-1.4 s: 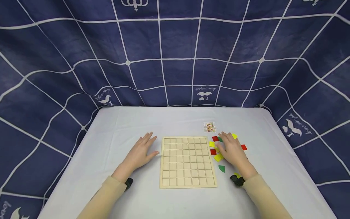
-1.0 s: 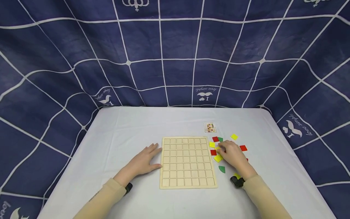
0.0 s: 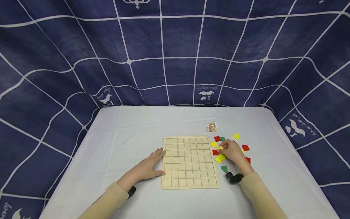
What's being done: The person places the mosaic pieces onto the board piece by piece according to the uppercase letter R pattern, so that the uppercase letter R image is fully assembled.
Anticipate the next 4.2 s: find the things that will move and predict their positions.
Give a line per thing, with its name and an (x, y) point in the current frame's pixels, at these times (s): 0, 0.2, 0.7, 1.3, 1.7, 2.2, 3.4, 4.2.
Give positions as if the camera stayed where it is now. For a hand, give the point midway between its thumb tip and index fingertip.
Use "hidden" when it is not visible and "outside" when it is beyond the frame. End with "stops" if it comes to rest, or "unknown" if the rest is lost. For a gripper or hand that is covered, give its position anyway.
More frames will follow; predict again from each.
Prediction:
yellow square tile: (220, 148) (218, 144) (185, 143) (181, 146) stops
red square tile: hidden hidden (234, 144) (234, 144) (234, 144) hidden (226, 140) (189, 144)
right hand: (219, 151) (216, 147) (184, 144) (178, 146) (180, 144) (225, 136) (224, 141) (187, 144)

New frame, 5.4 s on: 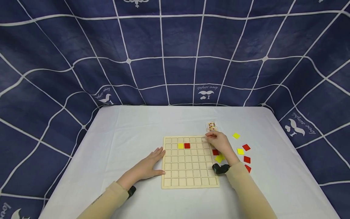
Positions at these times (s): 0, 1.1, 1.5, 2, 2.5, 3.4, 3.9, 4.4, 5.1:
yellow square tile: hidden (215, 145) (211, 141) (195, 143) (194, 145) stops
green quarter-circle tile: (223, 139) (223, 139) (223, 139) (223, 139) (223, 139) (223, 138) (222, 138) (224, 140) (214, 136)
right hand: (205, 138) (214, 148) (210, 143) (195, 143) (191, 145) (214, 135) (223, 140) (223, 143) (211, 137)

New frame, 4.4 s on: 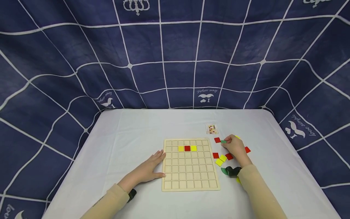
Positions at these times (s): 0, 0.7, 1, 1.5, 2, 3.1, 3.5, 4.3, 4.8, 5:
green quarter-circle tile: (224, 142) (213, 138) (207, 139) (199, 147) stops
red square tile: (217, 140) (217, 140) (217, 140) (217, 140) (217, 140) (217, 140) (217, 140) (218, 143) (208, 144) (204, 147)
right hand: (223, 145) (211, 140) (206, 141) (199, 148) (198, 149) (217, 138) (215, 141) (218, 144) (208, 145) (203, 149)

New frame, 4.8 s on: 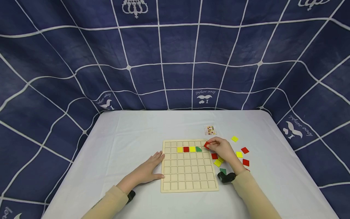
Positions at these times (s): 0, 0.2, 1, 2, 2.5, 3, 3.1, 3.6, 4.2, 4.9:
red square tile: (207, 144) (203, 147) (200, 155) stops
green quarter-circle tile: (223, 171) (223, 171) (223, 171) (223, 171) (222, 169) (223, 172) (223, 171) (216, 166) (202, 161) (200, 161)
right hand: (206, 146) (202, 149) (198, 155) (216, 164) (219, 173) (220, 176) (220, 177) (214, 170) (201, 164) (198, 162)

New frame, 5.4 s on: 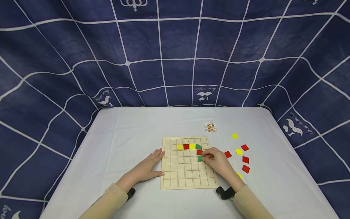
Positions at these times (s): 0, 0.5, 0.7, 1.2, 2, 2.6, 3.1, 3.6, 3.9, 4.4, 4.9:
yellow square tile: (222, 156) (222, 156) (222, 156) (221, 156) (223, 155) (224, 150) (205, 148) (195, 155) (195, 158) stops
right hand: (201, 159) (224, 151) (226, 152) (222, 154) (221, 158) (222, 154) (204, 151) (193, 157) stops

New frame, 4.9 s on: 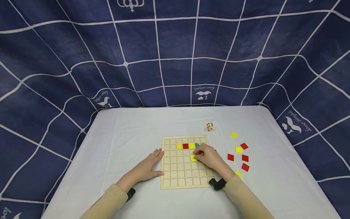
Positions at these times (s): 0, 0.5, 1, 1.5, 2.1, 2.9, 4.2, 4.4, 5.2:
red square tile: (230, 158) (230, 158) (230, 158) (231, 156) (228, 155) (193, 155) (187, 159) stops
right hand: (192, 158) (215, 150) (226, 155) (227, 159) (227, 157) (191, 155) (186, 157) (193, 151) (215, 156)

